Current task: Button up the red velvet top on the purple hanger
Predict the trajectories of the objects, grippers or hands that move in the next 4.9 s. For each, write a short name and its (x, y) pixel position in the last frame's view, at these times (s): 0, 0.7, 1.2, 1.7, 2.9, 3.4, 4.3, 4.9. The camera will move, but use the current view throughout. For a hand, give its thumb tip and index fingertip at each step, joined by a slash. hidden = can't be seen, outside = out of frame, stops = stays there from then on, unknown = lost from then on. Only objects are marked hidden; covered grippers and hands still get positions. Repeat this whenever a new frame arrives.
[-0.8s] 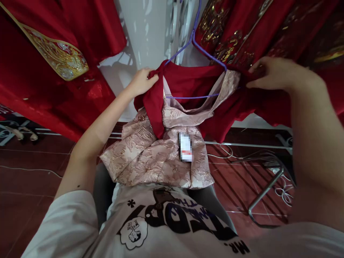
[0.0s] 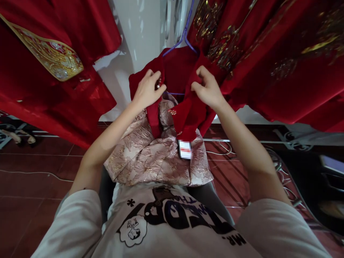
red velvet top: (176, 90) (177, 87) (177, 80) (174, 71) (172, 75) (174, 80) (175, 82) (176, 82)
left hand: (168, 84)/(164, 85) (170, 97)/(169, 95) (171, 97)/(170, 97) (172, 93)/(171, 92) (168, 98)/(170, 100) (167, 100)/(170, 102) (169, 100)/(171, 100) (170, 101)/(172, 100)
right hand: (185, 82)/(186, 82) (173, 95)/(176, 88) (174, 90)/(174, 88) (175, 83)/(175, 84) (176, 93)/(174, 89) (174, 96)/(173, 92) (172, 92)/(172, 90) (172, 97)/(173, 89)

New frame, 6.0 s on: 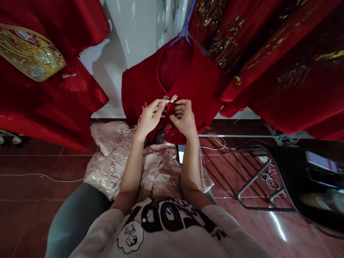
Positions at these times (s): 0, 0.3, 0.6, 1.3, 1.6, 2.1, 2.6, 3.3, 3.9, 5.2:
left hand: (165, 102)/(169, 103) (165, 106)/(172, 107) (168, 124)/(164, 128) (145, 110)/(146, 107) (143, 113)/(144, 107) (144, 112)/(147, 105) (146, 110)/(148, 105) (144, 109)/(144, 104) (143, 115)/(144, 114) (150, 131)/(149, 133)
right hand: (170, 116)/(177, 103) (180, 111)/(183, 105) (179, 112)/(180, 108) (162, 124)/(171, 118) (158, 132)/(167, 117) (150, 113)/(152, 107) (149, 108)/(150, 107) (153, 121)/(158, 120) (157, 149)/(163, 149) (159, 134)/(162, 131)

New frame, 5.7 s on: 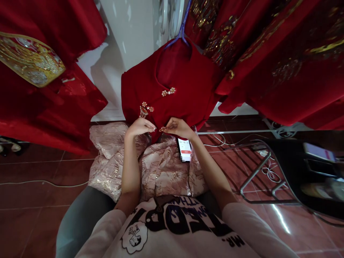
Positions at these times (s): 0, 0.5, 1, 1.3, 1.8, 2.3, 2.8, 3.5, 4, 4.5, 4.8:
left hand: (153, 131)/(156, 129) (154, 131)/(156, 131) (158, 130)/(158, 130) (157, 130)/(157, 129) (152, 134)/(153, 125) (155, 129)/(153, 126) (157, 125)/(156, 126) (148, 107)/(149, 106) (170, 97)/(167, 92) (170, 96)/(168, 94) (172, 94)/(171, 94)
right hand: (163, 132)/(168, 128) (159, 131)/(163, 129) (157, 128)/(164, 127) (159, 127)/(163, 127) (167, 121)/(167, 121) (161, 128)/(162, 125) (158, 127)/(161, 125) (158, 133)/(161, 130) (171, 137)/(173, 133) (175, 137)/(176, 133) (174, 137)/(175, 133)

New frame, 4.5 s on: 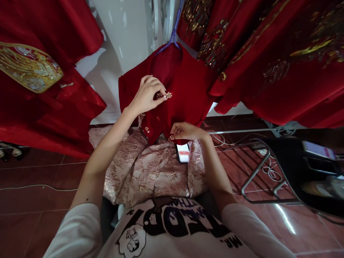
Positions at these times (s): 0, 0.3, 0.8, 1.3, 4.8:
pink brocade dress: (154, 167) (154, 167) (154, 167) (154, 167) (156, 152)
left hand: (165, 99)/(163, 97) (167, 97)/(166, 97) (159, 97)/(159, 94) (167, 107)/(162, 92) (118, 85)/(119, 89)
right hand: (171, 138)/(172, 134) (171, 139)/(172, 134) (167, 127)/(169, 125) (154, 84)/(175, 79) unknown

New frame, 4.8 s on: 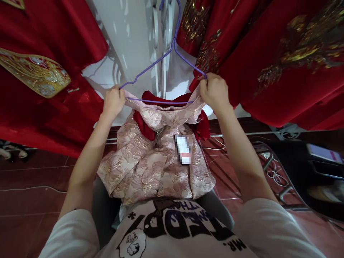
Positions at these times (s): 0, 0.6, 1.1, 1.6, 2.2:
red velvet top: (164, 102) (164, 102) (176, 111) (175, 109) (174, 107)
left hand: (121, 90)/(122, 94) (138, 112)/(139, 118) (166, 110)/(167, 113) (166, 111)/(166, 117) (167, 111)/(167, 117)

